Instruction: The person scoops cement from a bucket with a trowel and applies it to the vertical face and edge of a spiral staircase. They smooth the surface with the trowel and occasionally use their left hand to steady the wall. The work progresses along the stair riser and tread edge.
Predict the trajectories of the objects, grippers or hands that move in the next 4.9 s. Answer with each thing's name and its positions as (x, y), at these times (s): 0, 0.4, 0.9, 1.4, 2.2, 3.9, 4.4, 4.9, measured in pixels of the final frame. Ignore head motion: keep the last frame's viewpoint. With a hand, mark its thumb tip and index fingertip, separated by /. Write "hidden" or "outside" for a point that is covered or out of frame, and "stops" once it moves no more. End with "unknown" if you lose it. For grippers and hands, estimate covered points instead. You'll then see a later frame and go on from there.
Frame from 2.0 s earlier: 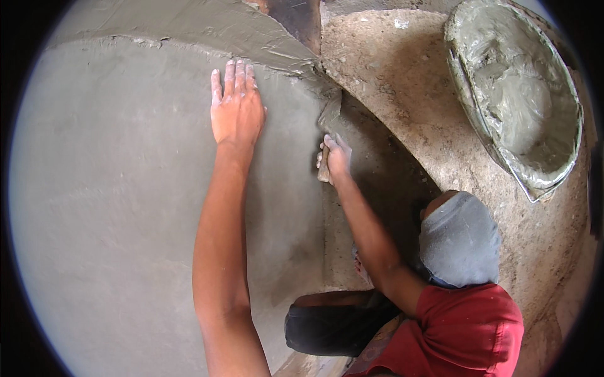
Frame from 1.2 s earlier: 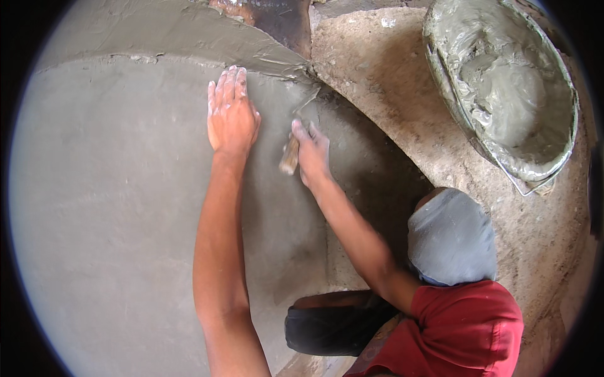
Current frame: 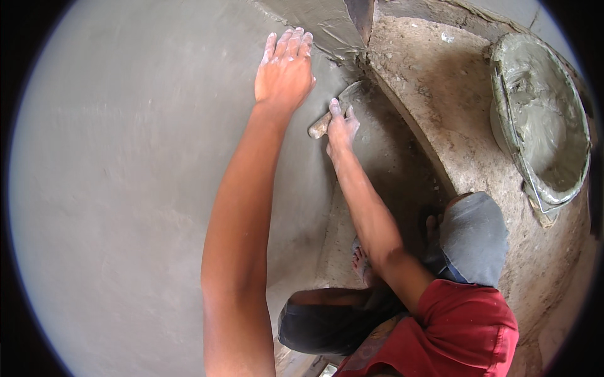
pointed trowel with wooden handle: (340, 99) (328, 106) (345, 110) (342, 93) (332, 97) (343, 93) (344, 97) (340, 97)
left hand: (306, 69)/(306, 35) (305, 68)/(306, 35) (299, 71)/(303, 38) (298, 70)/(303, 40) (269, 73)/(269, 42) unknown
right hand: (333, 100)/(348, 107) (322, 117)/(330, 110) (342, 113)/(339, 116) (343, 90)/(337, 96) (333, 95)/(325, 98) (347, 93)/(340, 95) (346, 99)/(340, 100) (340, 98)/(331, 99)

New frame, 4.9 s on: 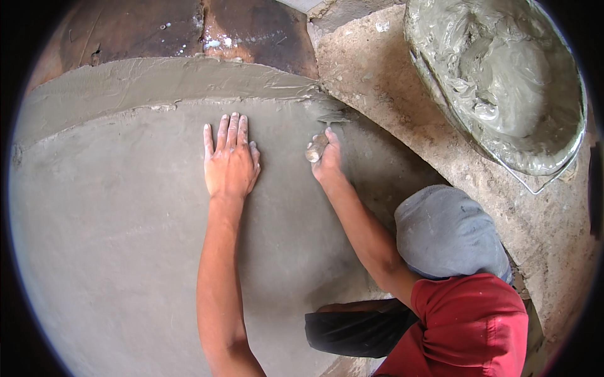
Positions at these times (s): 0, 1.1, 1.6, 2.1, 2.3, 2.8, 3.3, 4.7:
pointed trowel with wooden handle: (328, 127) (297, 118) (330, 127) (304, 120) (312, 137) (321, 126) (323, 141) (302, 139)
right hand: (328, 128)/(322, 132) (301, 118)/(293, 124) (329, 128)/(324, 132) (301, 127)/(300, 130) (307, 146)/(309, 146) (320, 128)/(324, 132) (320, 144)/(330, 144) (296, 151)/(312, 144)

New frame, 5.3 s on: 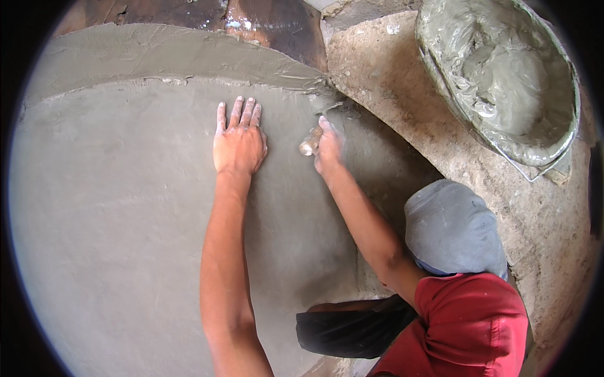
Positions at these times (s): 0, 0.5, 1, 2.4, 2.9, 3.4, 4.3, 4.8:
pointed trowel with wooden handle: (322, 117) (322, 120) (305, 151) (361, 79) (348, 79) (321, 79) (296, 80) outside
left hand: (259, 132)/(256, 106) (303, 165)/(298, 140) (332, 167)/(323, 151) (340, 142)/(333, 115) (338, 140)/(332, 116) unknown
right hand: (322, 118)/(317, 124) (322, 121)/(316, 126) (319, 165)/(301, 155) (376, 95)/(386, 66) (351, 78)/(361, 62) (328, 80)/(332, 69) (307, 83)/(300, 72) outside

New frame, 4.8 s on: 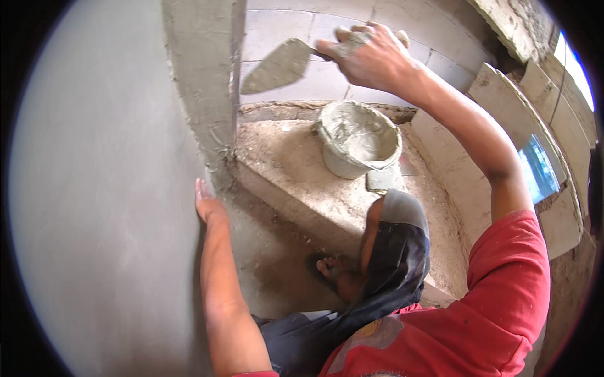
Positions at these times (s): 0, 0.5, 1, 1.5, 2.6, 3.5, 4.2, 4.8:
pointed trowel with wooden handle: (315, 53) (394, 105) (375, 114) (393, 121) (220, 144) (216, 139) (212, 155) (304, 39)
right hand: (340, 57)/(329, 49) (407, 109)/(409, 105) (382, 123)/(378, 115) (390, 122)/(399, 119) (227, 142)/(234, 136) (222, 136)/(222, 128) (218, 158)/(218, 150) (315, 46)/(321, 35)

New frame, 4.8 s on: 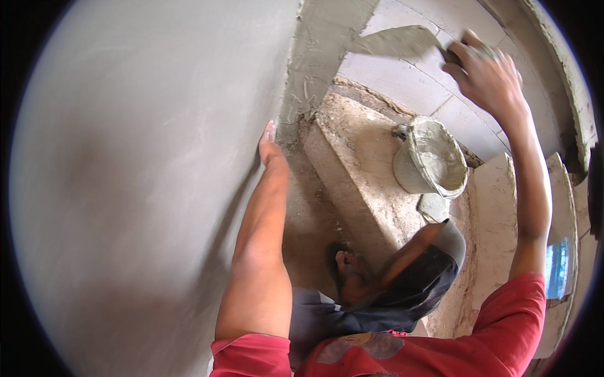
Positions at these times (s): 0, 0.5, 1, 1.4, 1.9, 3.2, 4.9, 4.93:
pointed trowel with wooden handle: (441, 50) (481, 145) (473, 146) (423, 147) (312, 183) (318, 176) (305, 169) (302, 168)
right hand: (448, 62)/(456, 56) (493, 154)/(492, 144) (481, 154)/(489, 151) (421, 177)/(417, 182) (295, 190)/(303, 195) (296, 186)/(301, 194) (294, 186)/(307, 183) (294, 185)/(306, 181)

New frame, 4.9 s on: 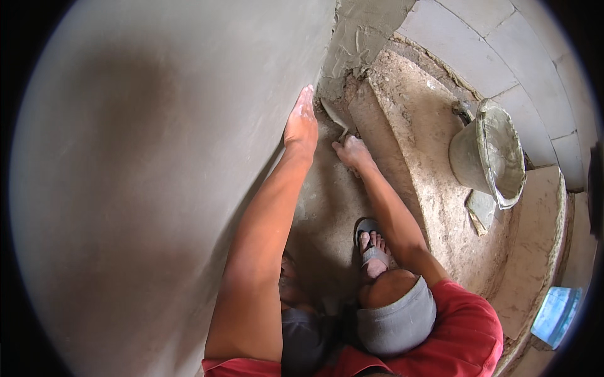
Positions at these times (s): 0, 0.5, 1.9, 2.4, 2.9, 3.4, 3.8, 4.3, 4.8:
pointed trowel with wooden handle: (344, 130) (349, 151) (372, 185) (368, 169) (351, 136) (355, 135) (360, 127) (352, 138) (349, 137)
right hand: (333, 148)/(346, 145) (339, 164)/(349, 167) (352, 194)/(356, 204) (348, 180)/(351, 189) (333, 153)/(339, 155) (333, 151)/(338, 153) (335, 144)/(339, 150) (327, 150)/(334, 159) (327, 147)/(334, 158)

